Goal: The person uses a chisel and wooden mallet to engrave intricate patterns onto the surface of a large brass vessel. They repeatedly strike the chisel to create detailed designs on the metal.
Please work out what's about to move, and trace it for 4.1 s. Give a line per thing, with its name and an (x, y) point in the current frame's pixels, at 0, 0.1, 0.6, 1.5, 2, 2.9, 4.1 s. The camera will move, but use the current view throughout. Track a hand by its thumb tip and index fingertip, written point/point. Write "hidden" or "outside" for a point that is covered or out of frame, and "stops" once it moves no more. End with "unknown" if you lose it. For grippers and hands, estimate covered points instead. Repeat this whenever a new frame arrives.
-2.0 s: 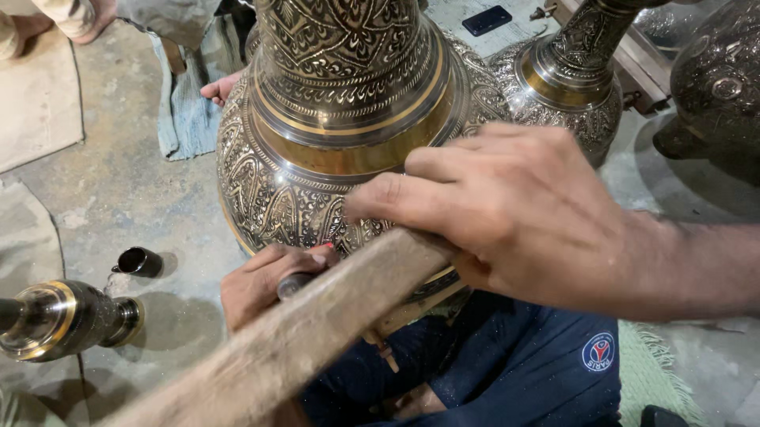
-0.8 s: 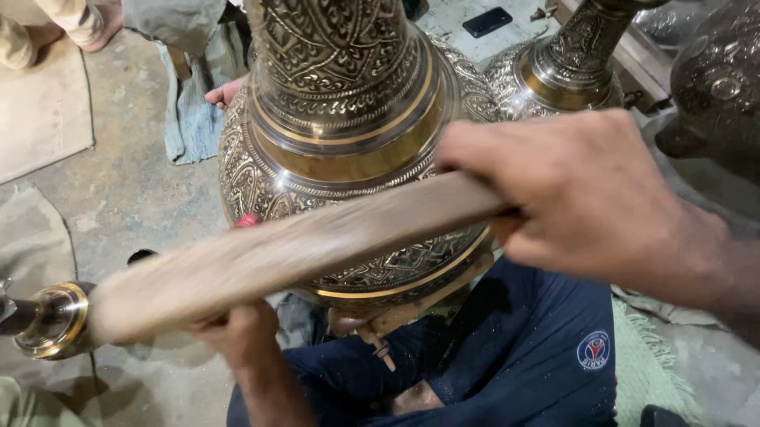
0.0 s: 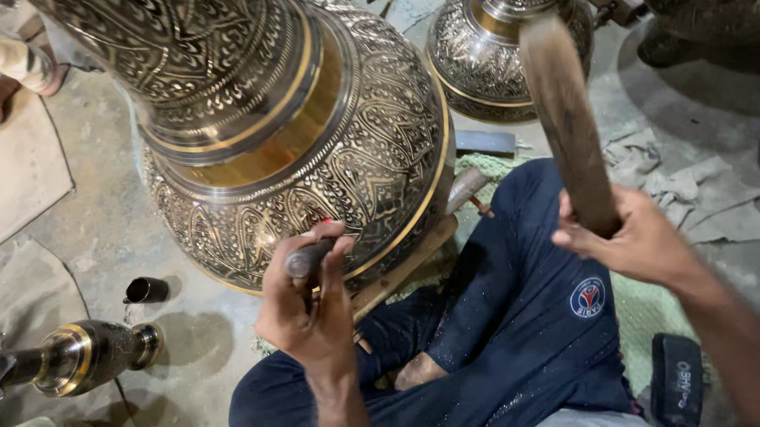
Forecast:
flat wooden mallet stick: (572, 133) (557, 115) (352, 272) (313, 307) (321, 333) (306, 307) (324, 294)
left hand: (334, 245)/(298, 234) (331, 246)/(293, 237) (346, 262)/(294, 258) (334, 261)/(286, 246) (353, 249)/(317, 238) (338, 258)/(310, 250) (339, 263)/(304, 239)
right hand: (558, 240)/(564, 220) (578, 255)/(578, 214) (540, 266)/(502, 217) (487, 225)/(478, 199) (508, 221)/(495, 203) (464, 239)/(444, 214) (455, 231)/(460, 211)

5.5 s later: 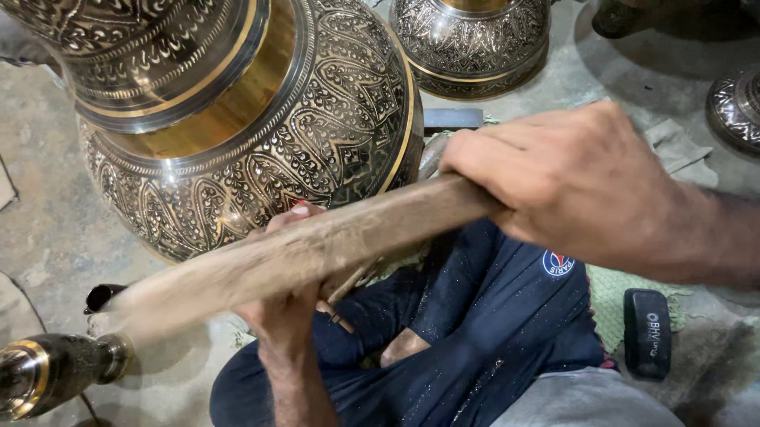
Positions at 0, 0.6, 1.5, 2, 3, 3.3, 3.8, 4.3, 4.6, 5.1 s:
flat wooden mallet stick: (303, 253) (311, 311) (352, 172) (357, 197) (355, 187) (332, 186) (342, 176) (366, 174) (350, 187) (341, 188)
left hand: (322, 235)/(314, 218) (316, 240)/(296, 211) (297, 234)/(290, 210) (301, 239)/(299, 218) (296, 227)/(288, 217) (282, 224)/(275, 204) (284, 219)/(285, 196) (293, 229)/(286, 206) (292, 229)/(293, 200) (286, 233)/(284, 214)
right hand: (480, 198)/(464, 179) (458, 194)/(435, 170) (467, 207)/(439, 133) (479, 201)/(460, 158) (475, 152)/(423, 114) (430, 150)/(397, 111) (441, 156)/(405, 112) (445, 140)/(400, 114) (441, 152)/(392, 120) (438, 135)/(403, 123)

